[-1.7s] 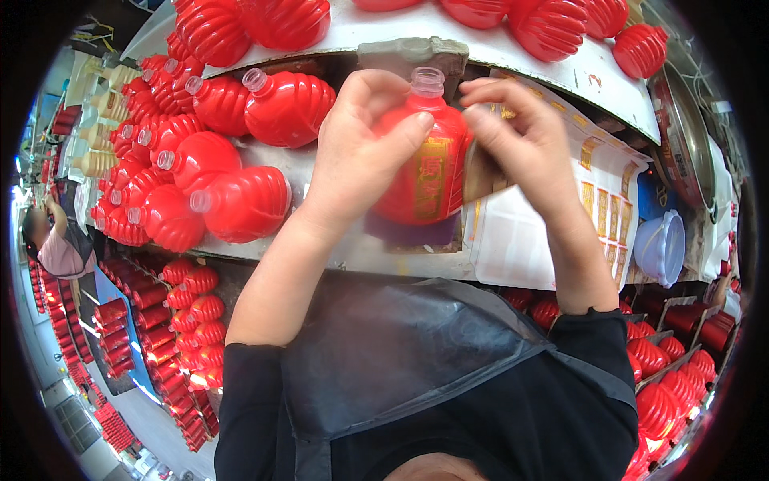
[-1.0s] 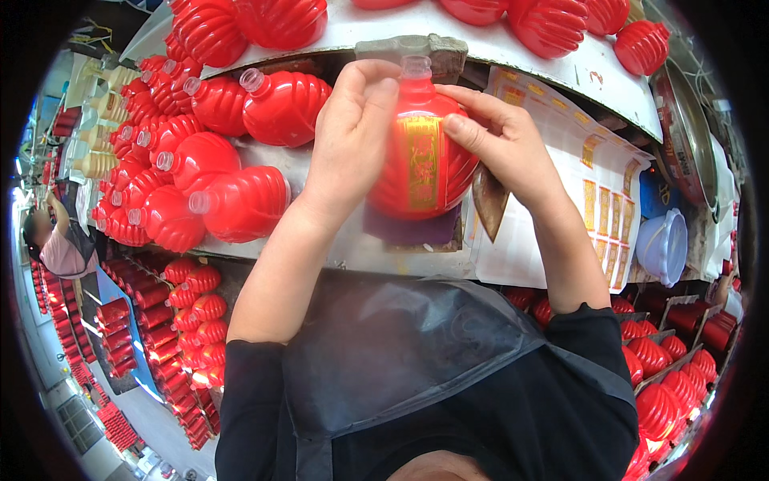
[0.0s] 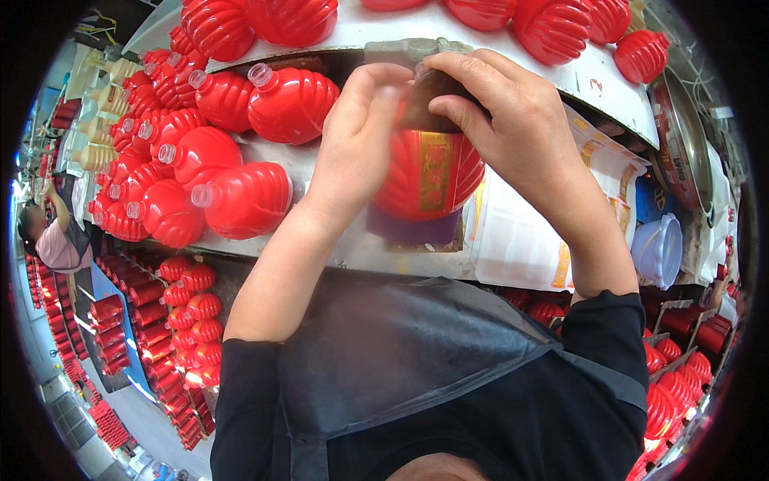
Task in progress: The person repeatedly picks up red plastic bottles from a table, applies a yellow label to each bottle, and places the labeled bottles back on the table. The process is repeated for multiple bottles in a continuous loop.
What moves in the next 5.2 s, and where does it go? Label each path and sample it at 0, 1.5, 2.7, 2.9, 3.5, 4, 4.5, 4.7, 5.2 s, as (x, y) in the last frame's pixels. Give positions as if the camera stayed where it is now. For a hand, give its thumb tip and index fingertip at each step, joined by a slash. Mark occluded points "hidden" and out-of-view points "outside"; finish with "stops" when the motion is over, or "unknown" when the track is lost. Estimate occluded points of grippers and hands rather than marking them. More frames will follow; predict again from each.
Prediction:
red plastic bottle: (429, 159) (426, 157) (417, 138) (416, 140) (412, 187) (202, 397) (208, 434) (209, 423) (208, 403)
flat brown scraper: (430, 102) (467, 107) (439, 191) (434, 208) (485, 127) (373, 104) outside outside hidden
left hand: (392, 88)/(406, 77) (383, 96)/(396, 86) (398, 62)/(401, 51) (400, 56)/(393, 56) (424, 110)/(407, 105) (206, 335)/(204, 340) (220, 419)/(226, 423) (220, 412)/(225, 415) (227, 396)/(229, 401)
right hand: (444, 102)/(433, 67) (462, 106)/(469, 74) (446, 225)/(434, 218) (461, 216)/(456, 209) (483, 109)/(482, 84) (355, 75)/(335, 44) outside outside outside

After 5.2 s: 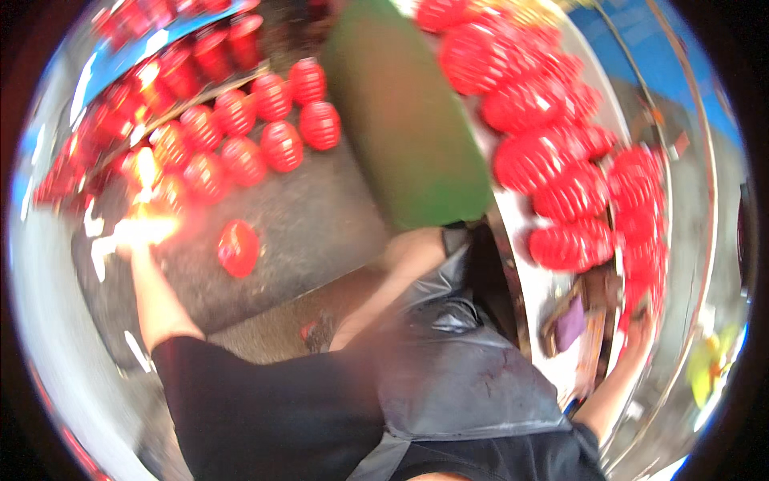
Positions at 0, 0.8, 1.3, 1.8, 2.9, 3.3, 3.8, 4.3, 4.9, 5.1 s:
red plastic bottle: (150, 225) (181, 230) stops
red plastic bottle: (568, 244) (567, 262) (642, 401) (603, 396) (634, 396) (600, 344) (588, 315) (590, 316) stops
red plastic bottle: (238, 248) (236, 244) (276, 236) (575, 285) (571, 245) stops
flat brown scraper: hidden hidden hidden hidden (619, 435) (596, 366) hidden hidden (604, 361) (601, 358)
yellow label with red characters: hidden hidden hidden hidden hidden hidden (550, 355) (532, 373) (624, 322) (601, 319)
left hand: (143, 225)/(137, 230) (229, 247)/(205, 237) (251, 220)/(241, 213) (568, 269)/(573, 251) (597, 326)/(612, 323) (587, 351)/(616, 336) (602, 301)/(603, 285) (567, 333)/(601, 289) (593, 326)/(608, 282) (605, 314)/(606, 282)
right hand: (647, 307)/(647, 294) (594, 266)/(594, 267) (634, 426)/(630, 425) (605, 405)/(600, 406) (638, 420)/(638, 417) (616, 337)/(611, 332) (532, 380)/(539, 366) (517, 392)/(525, 384) (617, 336)/(617, 331) (591, 342)/(600, 329)

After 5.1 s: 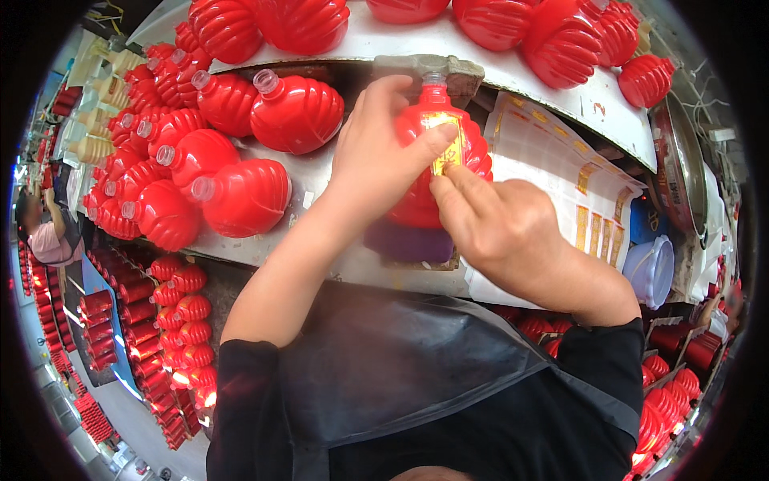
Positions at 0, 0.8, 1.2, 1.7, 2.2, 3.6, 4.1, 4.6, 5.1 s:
flat brown scraper: (514, 218) (494, 204) (509, 244) (499, 243) (515, 236) (500, 210) (448, 137) (465, 190) (452, 93)
yellow label with red characters: (447, 147) (443, 156) (443, 153) (441, 153) (440, 154) (443, 161) (442, 164) (441, 153) (439, 158)
left hand: (444, 133)/(401, 87) (448, 190)/(404, 109) (422, 157)/(402, 110) (440, 171)/(401, 110) (439, 166)/(399, 108) (449, 180)/(398, 114) (446, 175)/(397, 108) (405, 141)/(401, 104) (433, 132)/(409, 100)
right hand: (468, 205)/(449, 176) (453, 148)/(442, 109) (464, 184)/(469, 117) (456, 186)/(468, 113) (469, 172)/(465, 113) (461, 155)/(446, 114) (464, 122)/(448, 100) (477, 211)/(469, 207) (462, 86)/(458, 62)

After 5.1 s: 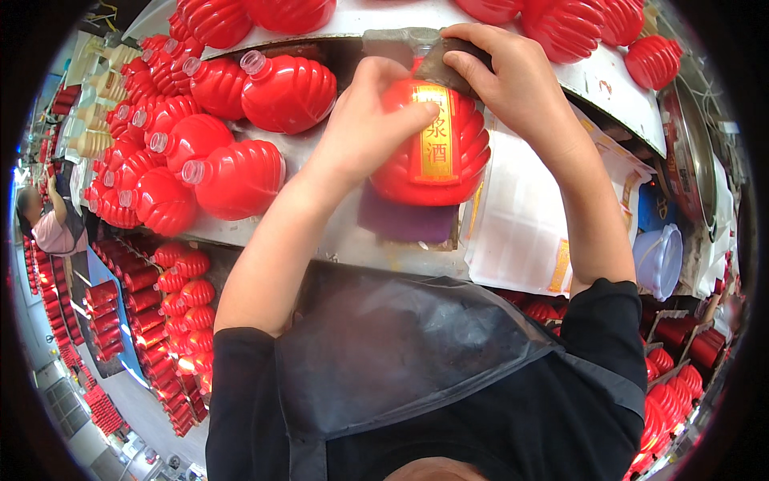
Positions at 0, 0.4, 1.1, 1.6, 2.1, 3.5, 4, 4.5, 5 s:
red plastic bottle: (430, 142) (430, 146) (429, 136) (430, 132) (430, 133) (437, 164) (441, 172) (438, 165) (423, 145)
flat brown scraper: (447, 66) (464, 80) (506, 219) (489, 225) (514, 181) (487, 110) (495, 150) (516, 127) (466, 143)
yellow label with red characters: (435, 133) (439, 138) (435, 130) (434, 126) (436, 129) (443, 175) (450, 184) (447, 179) (431, 138)
left hand: (427, 106)/(403, 75) (427, 73)/(416, 79) (415, 137)/(376, 92) (428, 158)/(386, 102) (431, 160)/(379, 98) (409, 95)/(411, 83) (407, 102)/(416, 91) (452, 121)/(413, 81) (403, 68)/(396, 62)
right hand: (457, 59)/(452, 34) (471, 68)/(463, 43) (491, 141)/(487, 116) (449, 164)/(474, 102) (487, 118)/(481, 94) (485, 115)/(489, 76) (489, 154)/(503, 114) (522, 136)/(534, 108) (479, 174)/(481, 162)

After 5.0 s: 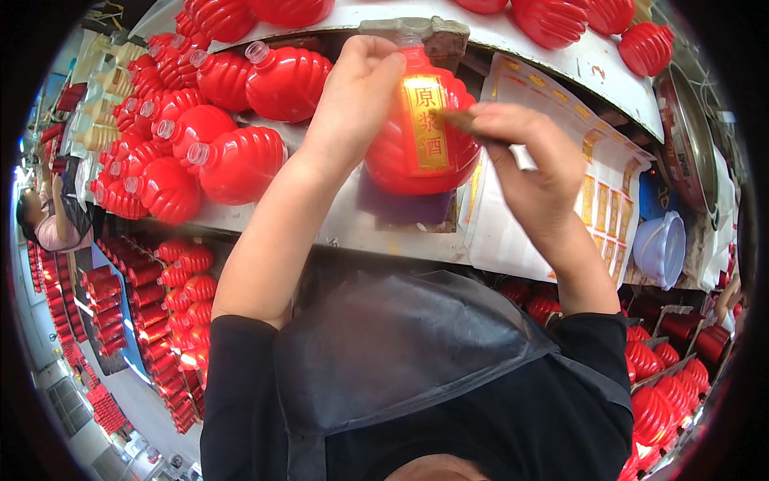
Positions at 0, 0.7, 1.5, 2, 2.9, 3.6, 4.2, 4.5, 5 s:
red plastic bottle: (421, 130) (417, 147) (257, 264) (224, 277) (222, 270) stops
red plastic bottle: (242, 165) (242, 165) (242, 165) (242, 165) (676, 115) (682, 132) (709, 141) (690, 104) (401, 114)
flat brown scraper: (459, 121) (461, 119) (492, 65) (587, 105) (701, 202) (712, 186) (716, 179) (687, 179) (541, 186)
yellow label with red characters: (428, 123) (441, 160) (249, 252) hidden hidden hidden hidden hidden hidden
left hand: (398, 56)/(393, 51) (422, 60)/(404, 63) (218, 241)/(213, 249) (216, 276)/(219, 282) (178, 268)/(177, 267) (149, 184)/(152, 173) (302, 127)/(310, 113) (406, 146)/(430, 99) (406, 113)/(378, 60)
right hand: (474, 152)/(473, 138) (472, 98)/(474, 65) (508, 47)/(484, 21) (296, 72)/(283, 41) (726, 149)/(714, 149) (698, 147)/(699, 150) (729, 162)/(723, 160) unknown

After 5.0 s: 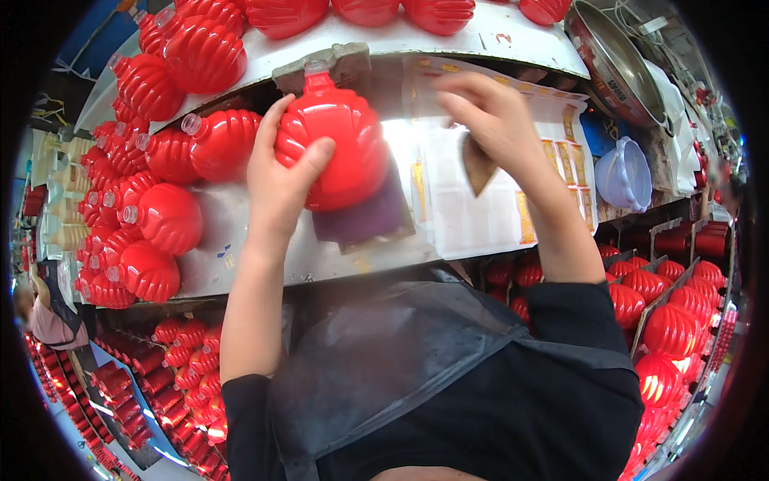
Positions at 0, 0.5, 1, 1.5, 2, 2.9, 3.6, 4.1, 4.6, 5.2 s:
red plastic bottle: (332, 144) (338, 137) (346, 136) stops
flat brown scraper: (478, 165) (495, 170) (511, 176) (462, 172) (404, 169) (419, 197) (419, 165) (417, 165) (381, 81) (374, 200)
yellow label with red characters: (526, 218) (513, 219) (444, 147) (343, 128) stops
left hand: (333, 143)/(297, 102) (313, 123)/(287, 98) (361, 186)/(297, 123) (340, 109)/(308, 85) (359, 160)/(297, 105) (346, 143)/(309, 103) (358, 147)/(297, 99) (361, 152)/(302, 100) (362, 151)/(303, 99) (325, 130)/(303, 96)
right hand: (451, 104)/(443, 101) (513, 253)/(516, 235) (457, 130)/(457, 147) (383, 160)/(361, 147) (363, 131)/(342, 102) (367, 156)/(361, 90) (366, 113)/(343, 79) (362, 130)/(342, 95) (373, 62)/(352, 50) (401, 192)/(393, 185)

